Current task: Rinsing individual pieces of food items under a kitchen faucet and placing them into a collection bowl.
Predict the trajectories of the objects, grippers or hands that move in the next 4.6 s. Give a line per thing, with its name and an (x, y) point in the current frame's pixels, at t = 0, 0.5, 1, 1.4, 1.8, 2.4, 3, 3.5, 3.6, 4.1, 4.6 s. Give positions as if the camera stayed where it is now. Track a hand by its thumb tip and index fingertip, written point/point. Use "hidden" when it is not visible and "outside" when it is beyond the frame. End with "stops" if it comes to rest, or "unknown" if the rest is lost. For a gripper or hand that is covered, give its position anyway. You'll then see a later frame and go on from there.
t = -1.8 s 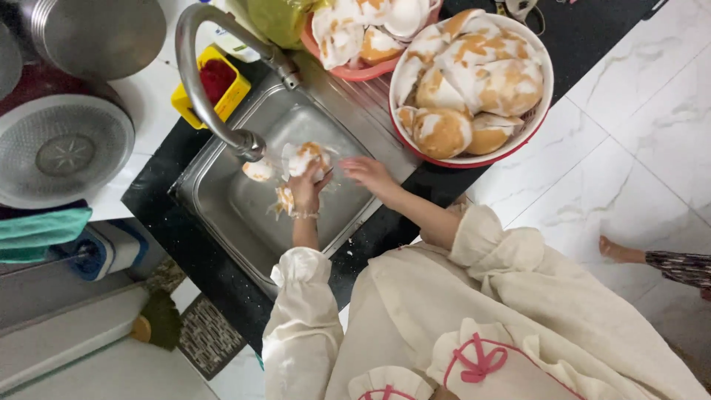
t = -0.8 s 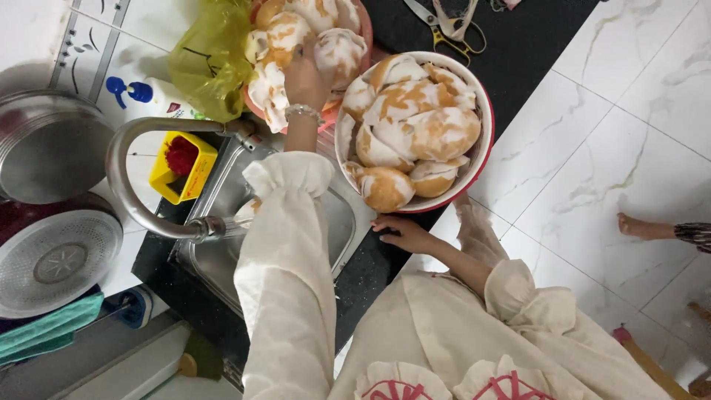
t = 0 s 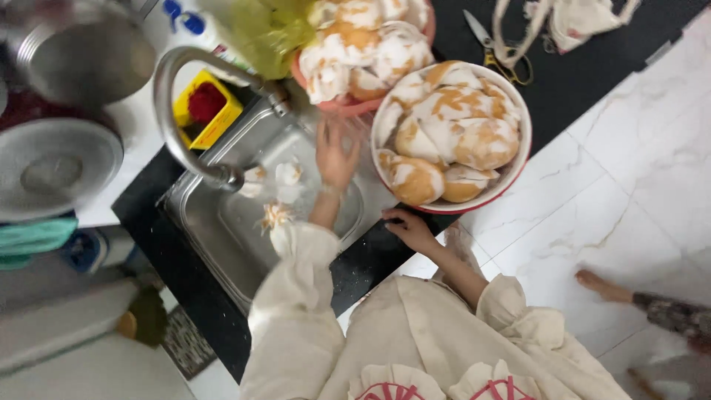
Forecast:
ragged coconut flesh piece: (274, 216) (274, 216) (266, 221) (292, 222) (279, 262) (273, 258) (288, 221) (262, 260) (252, 270) (258, 293) (254, 204)
thin white coconut flesh piece: (289, 181) (289, 181) (289, 181) (289, 181) (285, 210) (309, 211) (295, 210) (267, 254) (257, 263) (260, 289) (259, 190)
cup-shaped coconut flesh piece: (252, 180) (252, 180) (252, 180) (252, 180) (252, 180) (252, 180) (252, 180) (251, 183) (256, 189) (282, 180) (316, 195)
left hand: (361, 136)/(343, 118) (295, 286)/(288, 285) (281, 282)/(280, 277) (268, 277)/(249, 276) (275, 273)/(270, 266) (283, 271)/(262, 267) (286, 216)/(282, 208) (259, 259)/(259, 257) (250, 268)/(250, 266) (252, 295)/(254, 296) (260, 199)/(246, 195)
right hand: (385, 224)/(381, 215) (324, 218)/(322, 204) (284, 226)/(266, 204) (300, 230)/(301, 225) (279, 226)/(270, 199) (300, 200)/(301, 196) (278, 200)/(282, 193) (259, 197)/(249, 168) (264, 203)/(261, 180) (291, 186)/(283, 185) (310, 189)/(319, 184)

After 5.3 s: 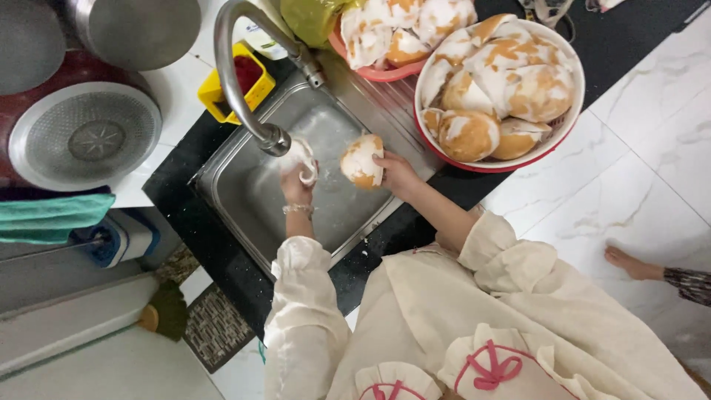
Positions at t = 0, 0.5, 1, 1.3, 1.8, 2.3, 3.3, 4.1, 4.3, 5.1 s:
ragged coconut flesh piece: (300, 163) (309, 247) (307, 246) (319, 222) (321, 267) (342, 307) (317, 280) (317, 185) (327, 205) (388, 37)
thin white coconut flesh piece: (293, 154) (301, 241) (301, 240) (308, 211) (305, 251) hidden hidden hidden hidden hidden
cup-shaped coconut flesh piece: (362, 161) (307, 147) (310, 163) (313, 188) (314, 245) (333, 284) (313, 255) (317, 156) (325, 176) (405, 55)
round metal sink stopper: hidden hidden hidden hidden hidden (325, 175) (378, 118) stops
left hand: (301, 155)/(294, 153) (314, 244)/(300, 245) (312, 249)/(278, 247) (317, 222)/(307, 208) (308, 254)/(308, 247) (301, 302)/(308, 291) (301, 266)/(308, 257) (317, 163)/(311, 162) (331, 185)/(322, 181) (395, 82)/(391, 55)
right hand: (368, 153)/(368, 151) (313, 151)/(312, 142) (315, 161)/(314, 154) (320, 172)/(319, 171) (335, 188)/(341, 181) (338, 177)/(336, 170) (381, 121)/(387, 114) (410, 193)/(408, 184) (407, 190)/(406, 182) (414, 206)/(420, 170)

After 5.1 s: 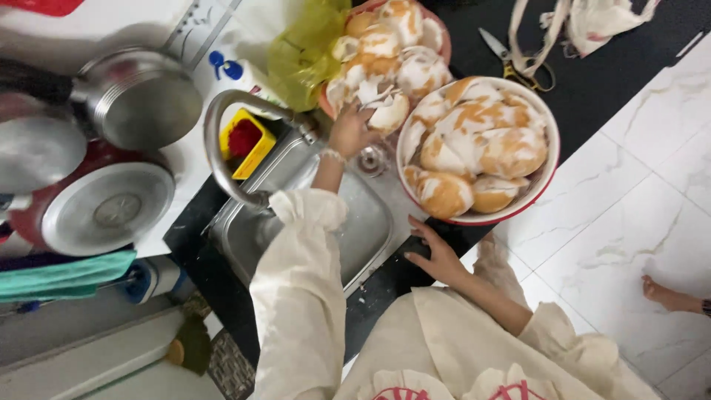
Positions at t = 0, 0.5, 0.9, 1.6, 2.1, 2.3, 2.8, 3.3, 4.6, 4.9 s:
ragged coconut flesh piece: (372, 94) (366, 90) (362, 100) (355, 117) hidden hidden hidden hidden hidden hidden
left hand: (382, 134)/(376, 110) (377, 116)/(364, 96) (377, 119)/(363, 94) (342, 115)/(336, 117) (329, 169)/(322, 162) (302, 202)/(306, 200) (334, 315)/(328, 314) (340, 316)/(321, 309) (334, 318)/(321, 308) (335, 322)/(322, 310)
right hand: (406, 255)/(410, 218) (406, 262)/(397, 243) (411, 262)/(402, 245) (430, 261)/(424, 245) (434, 263)/(428, 249) (421, 265)/(415, 253) (372, 217)/(373, 211) (363, 297)/(345, 273) (327, 135)/(330, 136) (326, 134)/(332, 134)

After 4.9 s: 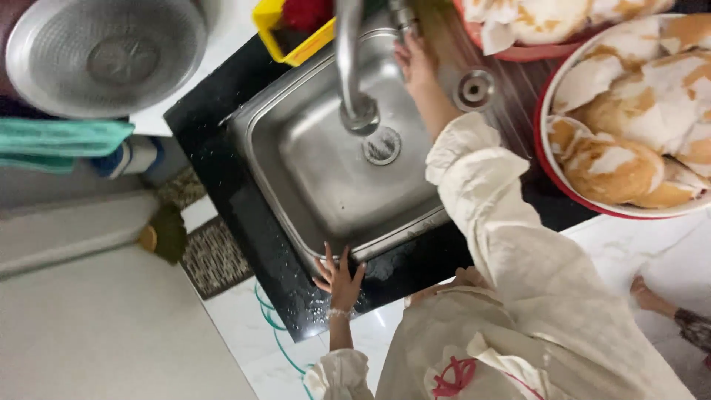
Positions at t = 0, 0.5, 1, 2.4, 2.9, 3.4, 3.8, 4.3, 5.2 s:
white and pink cloth rag: hidden hidden hidden outside outside outside (578, 351) (600, 193) outside
left hand: (365, 264)/(349, 246) (362, 264)/(347, 246) (353, 254)/(337, 242) (433, 289)/(422, 283) outside outside outside/(596, 368) (664, 203)/(538, 140) outside
right hand: (406, 30)/(410, 32) (398, 27)/(401, 45) (443, 196)/(447, 163) outside outside unknown

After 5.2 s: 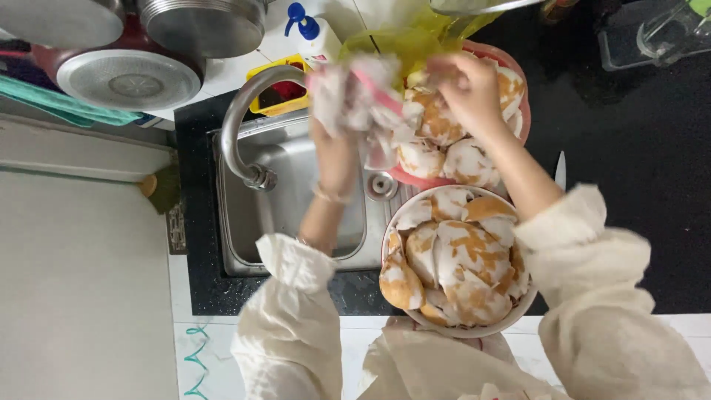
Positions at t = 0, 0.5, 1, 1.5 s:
white and pink cloth rag: (355, 100) (384, 70) (380, 80) (373, 72)
yellow plastic bag: (405, 50) (421, 47) (407, 57) (366, 79)
left hand: (360, 120)/(323, 80) (375, 95)/(365, 56) (387, 106)/(369, 91) (357, 160)/(357, 148)
right hand: (425, 81)/(421, 79) (410, 100)/(396, 97) (390, 130)/(388, 128) (527, 153)/(542, 126)

